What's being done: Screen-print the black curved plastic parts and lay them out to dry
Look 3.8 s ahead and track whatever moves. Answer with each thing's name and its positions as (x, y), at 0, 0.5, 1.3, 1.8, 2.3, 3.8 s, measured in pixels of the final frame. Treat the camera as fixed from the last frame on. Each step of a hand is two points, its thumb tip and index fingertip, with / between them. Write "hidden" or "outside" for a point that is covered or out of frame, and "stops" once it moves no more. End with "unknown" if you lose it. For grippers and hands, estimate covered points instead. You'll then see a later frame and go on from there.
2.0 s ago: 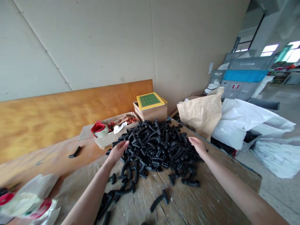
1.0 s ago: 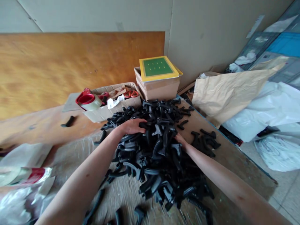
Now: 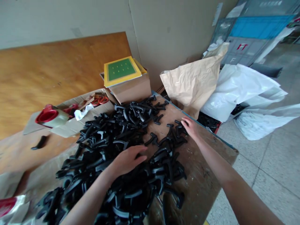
pile of black curved plastic parts: (124, 162) (126, 174) (87, 219) (99, 215) (87, 223) (81, 211)
left hand: (144, 156)/(145, 149) (143, 170)/(143, 159) (63, 218)/(75, 201) (27, 217)/(40, 210) outside unknown
right hand: (180, 122)/(179, 120) (156, 143)/(156, 137) (89, 198)/(89, 184) (153, 200)/(152, 183) (117, 210)/(114, 189) outside

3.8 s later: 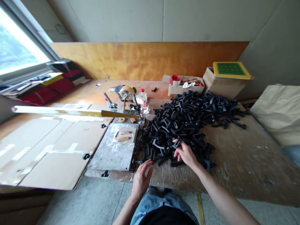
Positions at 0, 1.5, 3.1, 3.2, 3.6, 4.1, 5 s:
hinged screen-printing frame: (75, 112) (94, 139) (104, 133) (108, 118) (100, 118) stops
black curved plastic part: (177, 144) hidden hidden (95, 130) (88, 138) hidden hidden
left hand: (151, 170)/(153, 164) (67, 127)/(82, 129) (63, 120)/(79, 120) (63, 114)/(78, 113) (94, 140)/(100, 145) unknown

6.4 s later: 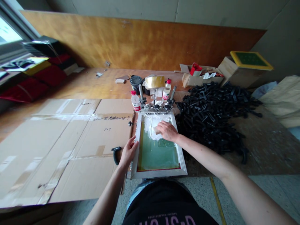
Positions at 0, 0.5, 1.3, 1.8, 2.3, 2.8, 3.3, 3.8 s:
hinged screen-printing frame: (158, 144) (160, 142) (162, 113) (162, 113) (162, 146) (159, 144) (158, 144) (162, 134)
small wooden squeegee: (157, 129) (163, 105) (163, 105) (163, 105) (163, 105) (158, 119) (158, 134) (157, 107)
left hand: (138, 141)/(136, 137) (130, 130)/(135, 129) (112, 155)/(115, 162) (121, 120)/(125, 125) (132, 137)/(136, 136) (138, 145)/(135, 139) (138, 145)/(135, 139) (124, 124)/(131, 124)
right hand: (161, 132)/(159, 133) (168, 107)/(166, 100) (193, 139)/(188, 138) (173, 135)/(167, 132) (176, 124)/(176, 121) (158, 121)/(156, 121) (160, 134)/(158, 135) (172, 106)/(171, 102)

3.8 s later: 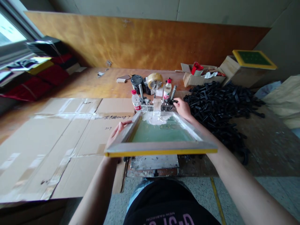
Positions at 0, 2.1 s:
hinged screen-printing frame: (159, 134) (160, 144)
left hand: (123, 124)/(131, 123) (128, 132)/(134, 132)
right hand: (172, 106)/(171, 102) (178, 121)/(175, 117)

